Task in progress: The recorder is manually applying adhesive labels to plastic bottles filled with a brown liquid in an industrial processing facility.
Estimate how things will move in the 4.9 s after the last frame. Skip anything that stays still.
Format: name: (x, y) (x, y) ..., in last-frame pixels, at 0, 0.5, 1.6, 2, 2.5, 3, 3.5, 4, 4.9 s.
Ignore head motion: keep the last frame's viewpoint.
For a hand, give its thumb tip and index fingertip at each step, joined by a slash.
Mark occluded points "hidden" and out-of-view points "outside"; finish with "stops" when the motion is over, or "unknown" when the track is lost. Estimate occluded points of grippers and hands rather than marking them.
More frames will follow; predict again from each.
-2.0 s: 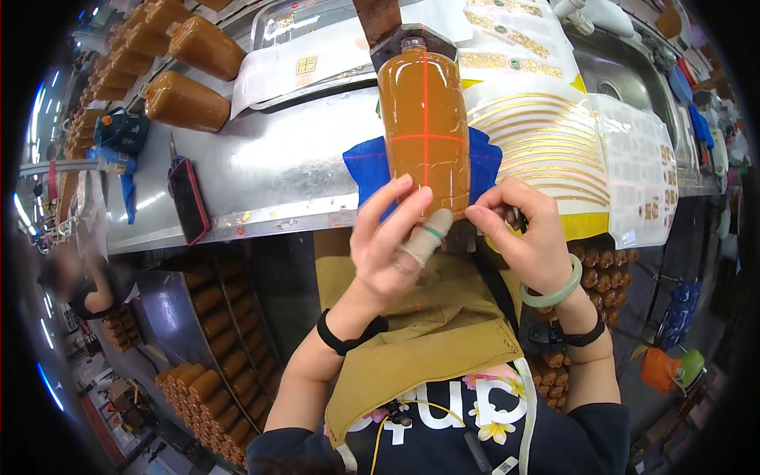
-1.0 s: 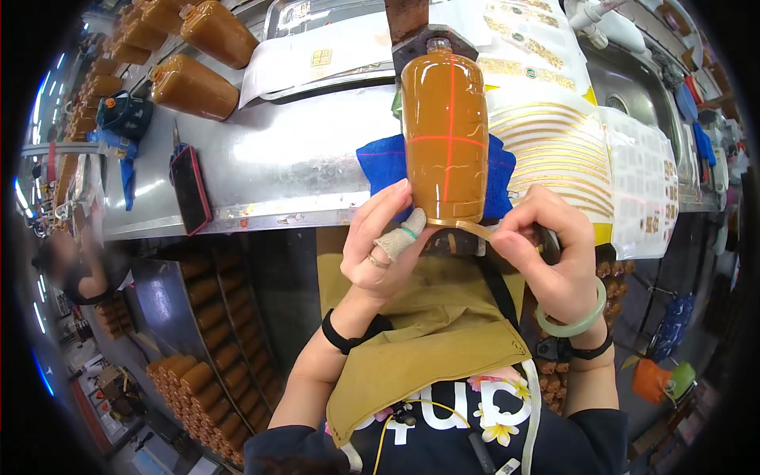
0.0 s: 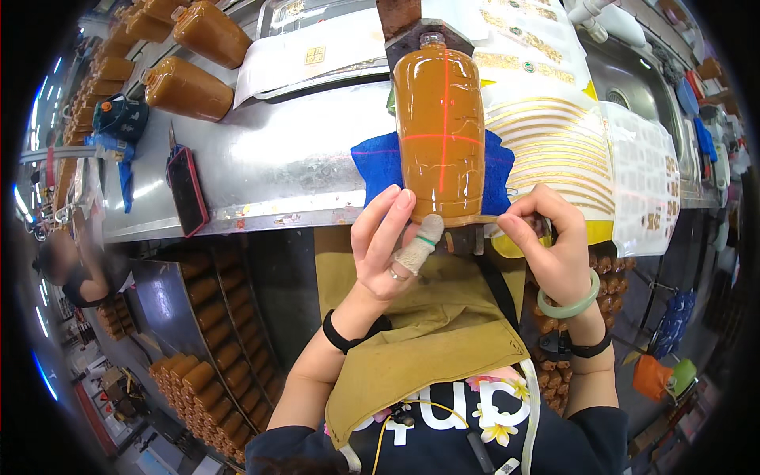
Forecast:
dark flat squeegee: (541, 228) (530, 229) (527, 227) (524, 227) (521, 226) (523, 223) (523, 223) (517, 222) (510, 215)
left hand: (417, 216)/(429, 218) (413, 209)/(407, 209) (426, 217)/(438, 215) (418, 210)/(418, 205) (425, 207)/(422, 208) (436, 210)/(453, 206) (431, 216)/(445, 213) (424, 217)/(427, 207) (416, 208)/(415, 202)
right hand: (501, 223)/(512, 225) (488, 226)/(497, 227) (487, 222)/(495, 221) (480, 225)/(489, 223) (478, 225)/(487, 223) (480, 219)/(489, 220) (479, 221)/(490, 220) (469, 221)/(484, 222) (464, 213)/(478, 204)

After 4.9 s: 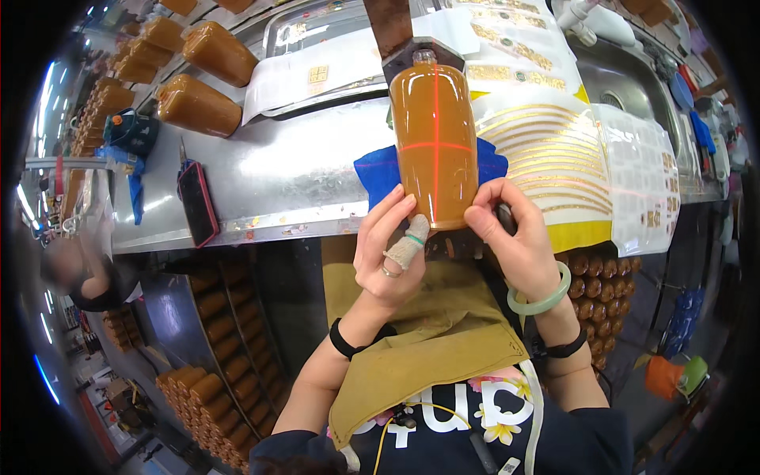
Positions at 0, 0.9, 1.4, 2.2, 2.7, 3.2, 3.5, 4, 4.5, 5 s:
thin gold decal strip: (446, 224) (439, 223) (434, 222) (435, 238) (441, 229) (449, 223) (447, 222) (444, 221) hidden hidden
gold label with green logo: (509, 45) (509, 45) (509, 45) (507, 55) (546, 51) (562, 94) (534, 137) (457, 179) (441, 190) (449, 210)
dark flat squeegee: (506, 218) (511, 212) (483, 219) hidden hidden (618, 94) (587, 131) (541, 150) (535, 181) (545, 200)
left hand: (417, 216)/(415, 209) (449, 230)/(427, 195) (433, 213)/(401, 155) (425, 222)/(389, 161) (436, 218)/(383, 152) (417, 219)/(421, 223) (444, 224)/(440, 227) (447, 216)/(404, 128) (402, 191)/(419, 148) (402, 202)/(410, 160)
right hand: (461, 218)/(474, 209) (517, 196)/(521, 172) (492, 207)/(494, 189) (547, 53)/(553, 56) (575, 88)/(580, 86) (589, 90)/(583, 91) (552, 122)/(554, 136) (467, 172)/(491, 175) (472, 194)/(483, 203) (496, 211)/(508, 209)

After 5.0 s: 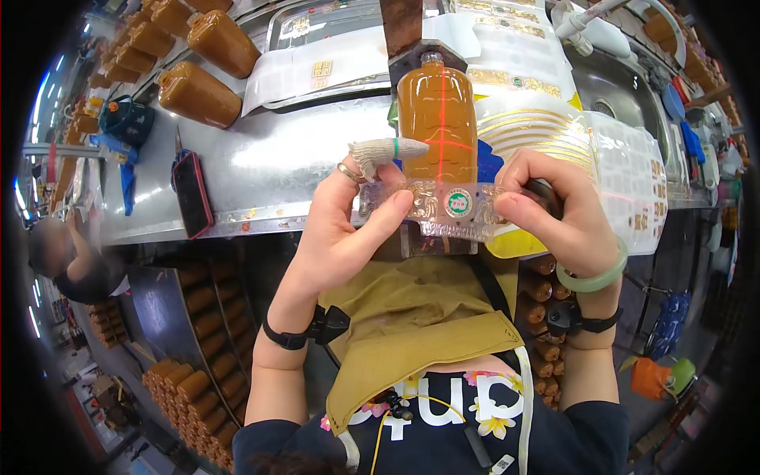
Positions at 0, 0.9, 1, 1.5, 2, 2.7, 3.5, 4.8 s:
gold label with green logo: (449, 205) (443, 189) (442, 189) (443, 188) (443, 188) (443, 189) (443, 189) (454, 176)
dark flat squeegee: (541, 197) (511, 186) (510, 186) (512, 185) (512, 184) (511, 186) (512, 184) hidden
left hand: (407, 195)/(416, 155) (409, 184)/(396, 146) (407, 182)/(394, 147) unknown
right hand: (497, 206)/(507, 205) (481, 181)/(482, 185) (480, 181)/(481, 186) (481, 180)/(482, 185) (481, 180)/(480, 185) (480, 182)/(481, 187) (481, 184)/(482, 179) (442, 225)/(486, 127)

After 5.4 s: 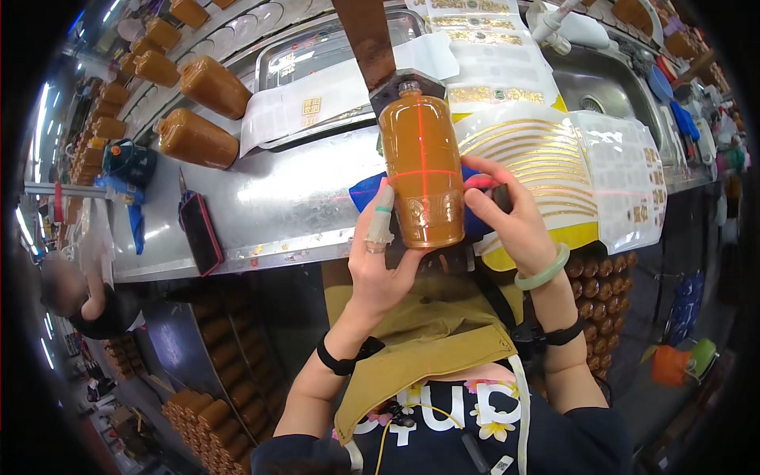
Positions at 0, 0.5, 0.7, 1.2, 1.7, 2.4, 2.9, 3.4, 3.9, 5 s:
thin gold decal strip: (435, 243) (437, 244) (437, 244) (436, 244) (438, 243) (440, 242) (435, 243) (434, 243) (432, 243) (417, 244)
gold label with green logo: (435, 208) (435, 210) (428, 212) (417, 213) (438, 212) (436, 212) (435, 211) (412, 213) (409, 214) (442, 207)
dark flat squeegee: (499, 199) (498, 231) (489, 200) (504, 197) (473, 224) (500, 213) (468, 182) (416, 250) (441, 195) (444, 230)
left hand: (425, 240)/(393, 188) (432, 239)/(417, 201) (445, 241)/(456, 204) (430, 230)/(380, 171) (429, 240)/(426, 219) (439, 233)/(430, 200) (434, 232)/(400, 181) (426, 238)/(381, 177) (431, 233)/(377, 170) (430, 236)/(385, 173)
right hand: (460, 201)/(463, 162) (478, 182)/(465, 164) (498, 177)/(487, 159) (498, 181)/(497, 161) (487, 205)/(483, 189) (513, 197)/(507, 183) (492, 205)/(482, 183) (453, 229)/(436, 219) (461, 217)/(446, 217) (470, 251)/(449, 250)

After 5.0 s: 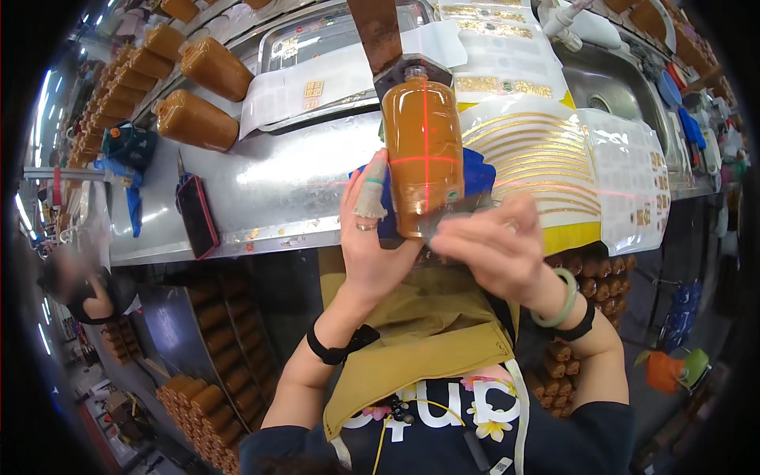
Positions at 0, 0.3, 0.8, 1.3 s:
thin gold decal strip: (416, 234) (431, 232) (424, 233) (420, 235)
dark flat squeegee: (444, 221) (435, 250) (447, 237) (454, 205)

